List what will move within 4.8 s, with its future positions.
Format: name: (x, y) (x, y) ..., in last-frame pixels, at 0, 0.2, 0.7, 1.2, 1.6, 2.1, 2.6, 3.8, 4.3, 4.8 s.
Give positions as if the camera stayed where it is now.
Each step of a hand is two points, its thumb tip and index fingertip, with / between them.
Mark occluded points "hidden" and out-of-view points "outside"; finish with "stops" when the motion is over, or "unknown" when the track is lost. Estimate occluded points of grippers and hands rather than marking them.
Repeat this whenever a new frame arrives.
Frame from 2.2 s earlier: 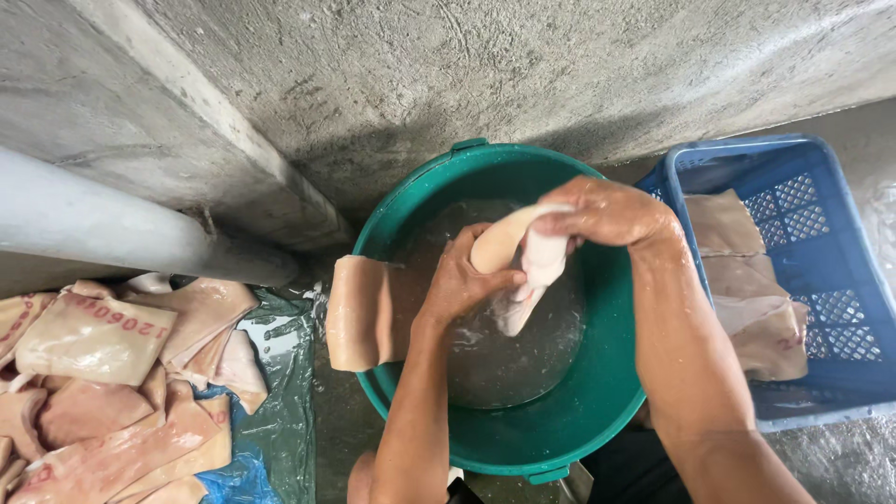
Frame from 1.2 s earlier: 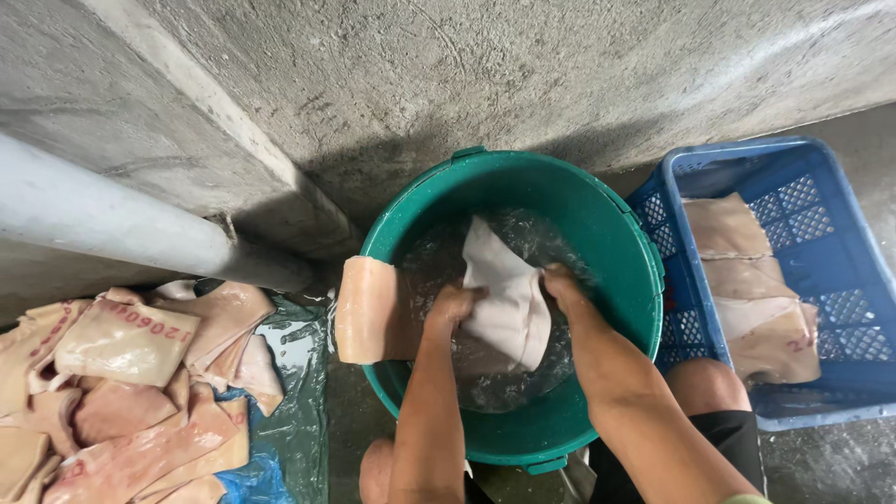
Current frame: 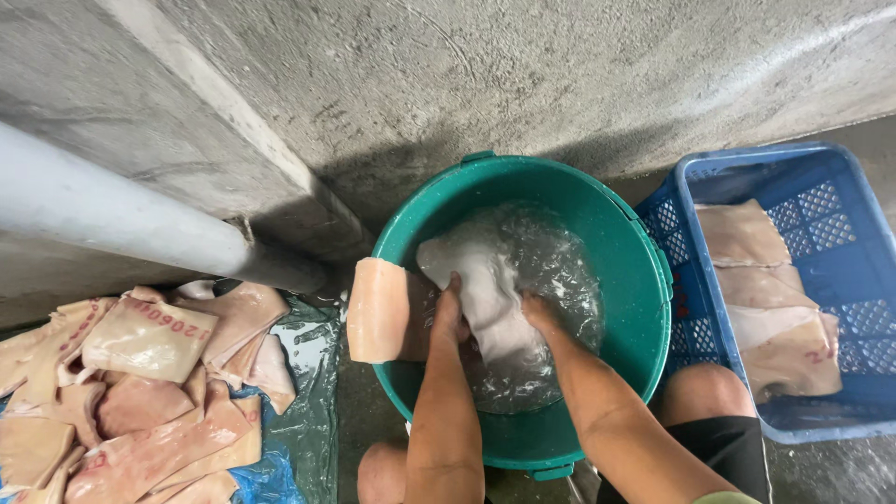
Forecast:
pale pork skin piece with white underside: (483, 291) (466, 279) (461, 266) (461, 261) (472, 280) (482, 288) (470, 295) (496, 305) (461, 277) (526, 324)
left hand: (459, 275)/(470, 283) (465, 283)/(460, 298) (435, 267)/(453, 267) (438, 267)/(454, 263) (454, 263)/(466, 269) (477, 285)/(476, 291) (478, 305)/(478, 307) (479, 309)/(470, 309) (442, 255)/(450, 252) (493, 333)/(476, 312)
right hand: (517, 277)/(518, 268) (474, 270)/(474, 252) (483, 256)/(479, 254) (474, 280)/(475, 265) (493, 297)/(488, 296) (495, 270)/(514, 254) (483, 281)/(488, 277) (489, 279)/(526, 248) (513, 285)/(497, 260) (504, 303)/(501, 284)

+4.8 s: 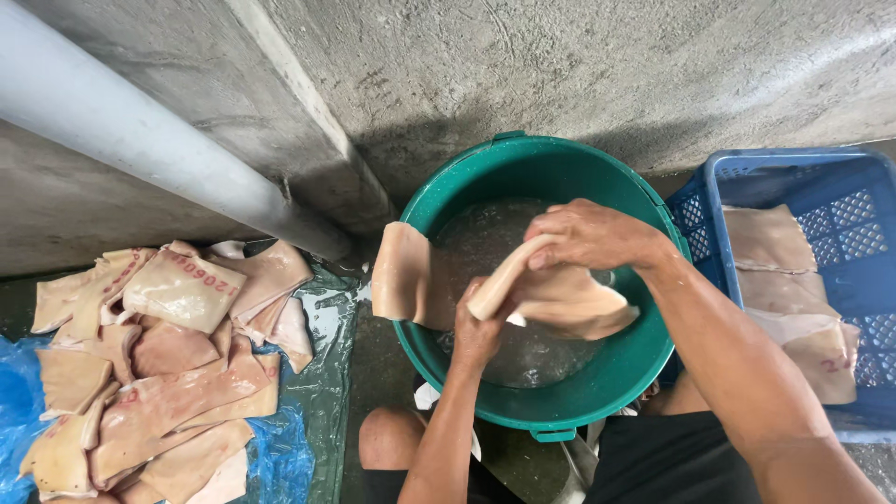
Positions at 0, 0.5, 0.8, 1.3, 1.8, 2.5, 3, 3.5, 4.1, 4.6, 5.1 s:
pale pork skin piece with white underside: (553, 291) (498, 306) (509, 311) (518, 286) (461, 229) (566, 257) outside outside (767, 235) (766, 223) (766, 223)
rectangular pink pork skin piece: (407, 274) (410, 275) (416, 286) (427, 242) (537, 288) (633, 301) outside outside (774, 292) (788, 291) (804, 268)
left hand: (520, 299)/(504, 279) (497, 301)/(506, 296) (505, 299)/(511, 295) (511, 294)/(507, 284) (466, 274)/(459, 255) (577, 280)/(579, 259) outside outside (793, 283)/(811, 240) (793, 292)/(808, 247) (871, 249)/outside
right hand: (535, 266)/(533, 249) (414, 268)/(411, 242) (439, 292)/(442, 282) (477, 261)/(464, 225) (566, 263)/(545, 199) (702, 261)/(678, 238) outside outside (847, 296)/(831, 309) (824, 296)/(828, 310) (873, 244)/outside

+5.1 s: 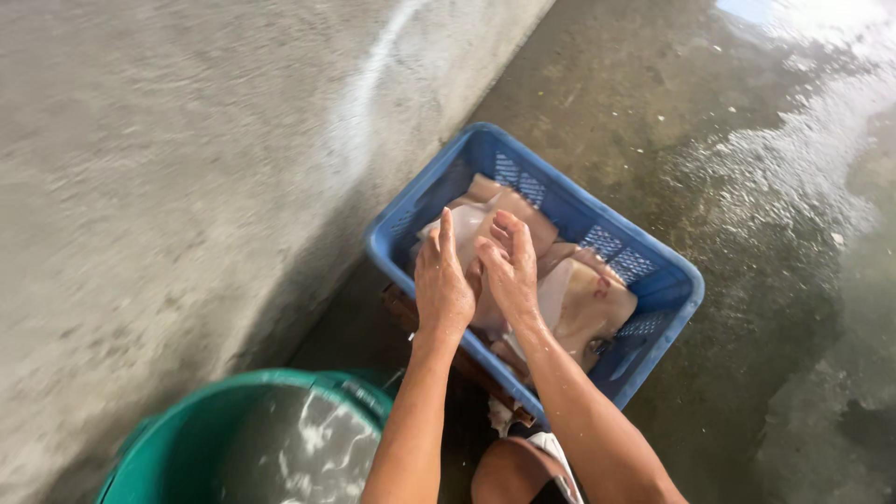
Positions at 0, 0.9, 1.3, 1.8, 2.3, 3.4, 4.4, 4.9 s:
pork skin piece with red number stamp: hidden hidden hidden hidden hidden (306, 494) outside (303, 479)
left hand: (478, 262)/(443, 209) outside outside outside outside outside (294, 494)/(312, 476) outside/(299, 479)
right hand: (483, 244)/(499, 217) outside (308, 491)/(293, 431) (356, 418)/(378, 383) outside (282, 460)/(299, 425) (287, 503)/(296, 478) (294, 461)/(314, 424)

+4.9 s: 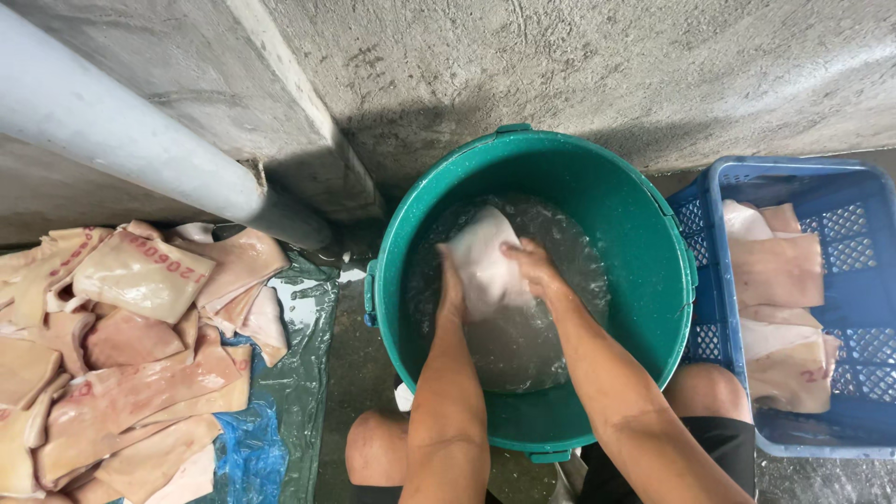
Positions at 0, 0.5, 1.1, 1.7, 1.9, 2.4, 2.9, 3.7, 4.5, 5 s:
pork skin piece with red number stamp: (487, 262) (466, 260) (492, 248) (487, 255) (489, 273) (506, 296) (521, 232) (492, 221) (480, 205) (428, 216)
left hand: (464, 248)/(473, 260) (459, 255)/(475, 263) (488, 241)/(484, 236) (464, 246)/(493, 260) (473, 255)/(481, 264) (512, 276)/(505, 268) (499, 252)/(494, 235) (494, 250)/(486, 235) (477, 236)/(466, 230) (421, 238)/(414, 231)
right hand: (506, 245)/(518, 241) (500, 275)/(482, 258) (524, 221)/(526, 225) (481, 272)/(482, 276) (501, 269)/(508, 282) (502, 259)/(502, 261) (530, 220)/(523, 212) (512, 282)/(510, 281) (502, 309)/(498, 308) (490, 326)/(486, 323)

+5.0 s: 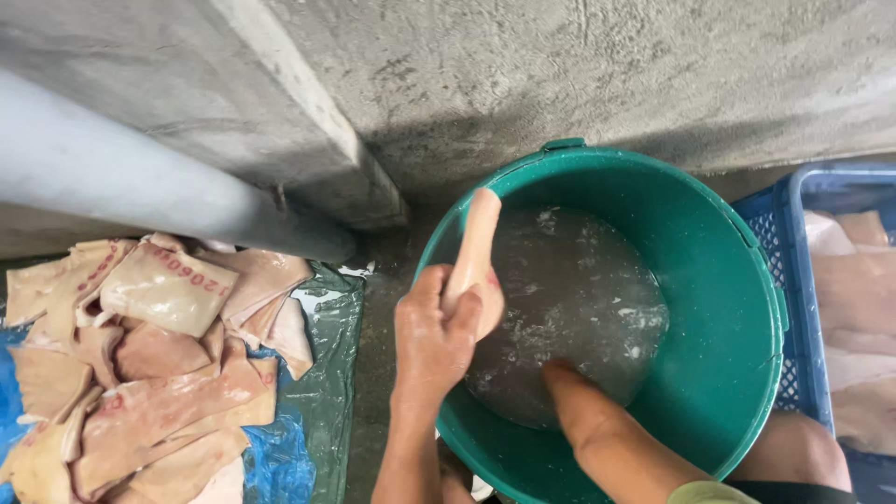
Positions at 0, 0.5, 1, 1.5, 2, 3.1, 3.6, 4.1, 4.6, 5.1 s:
pork skin piece with red number stamp: (476, 266) (362, 315) (408, 311) (402, 299) (416, 277) (433, 288) (440, 315) (429, 300) (429, 287) (429, 287)
cream-colored pork skin piece: hidden hidden hidden (541, 387) (522, 282) (538, 340) (578, 281) (543, 301) (540, 305) (559, 314)
left hand: (469, 293)/(459, 283) (302, 362)/(291, 351) (400, 363)/(378, 350) (425, 368)/(367, 330) (427, 360)/(361, 331) (472, 363)/(488, 337) (430, 372)/(422, 342) (448, 354)/(401, 326) (540, 314)/(479, 304) (548, 327)/(523, 326)
right hand: (527, 350)/(521, 345) (515, 371)/(508, 366) (503, 382)/(494, 374) (533, 365)/(519, 354) (559, 275)/(533, 233) (539, 298)/(529, 300) (598, 265)/(574, 259) (558, 283)/(542, 278) (570, 283)/(549, 280) (567, 307)/(561, 311)

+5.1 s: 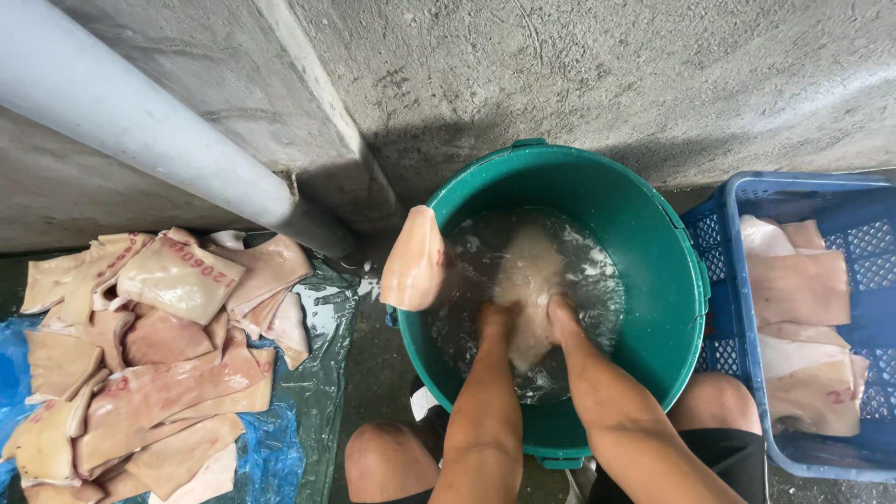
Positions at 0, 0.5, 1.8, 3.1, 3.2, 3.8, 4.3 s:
pork skin piece with red number stamp: (416, 260) (416, 260) (588, 250) (767, 259) (834, 268) (883, 346) (877, 326)
cream-colored pork skin piece: (529, 291) (502, 287) (492, 234) (687, 307) (749, 308) (809, 329) hidden
left hand: (519, 303)/(498, 304) (492, 289)/(479, 289) (509, 265)/(509, 244) (731, 270)/(739, 221) (796, 274)/(810, 227) (869, 332)/(881, 290) (854, 344)/(856, 289)
right hand: (535, 283)/(531, 289) (456, 255)/(467, 223) (596, 220)/(591, 186) (806, 303)/(821, 266) (871, 317)/(893, 282) (868, 367)/(891, 375) (834, 352)/(857, 353)

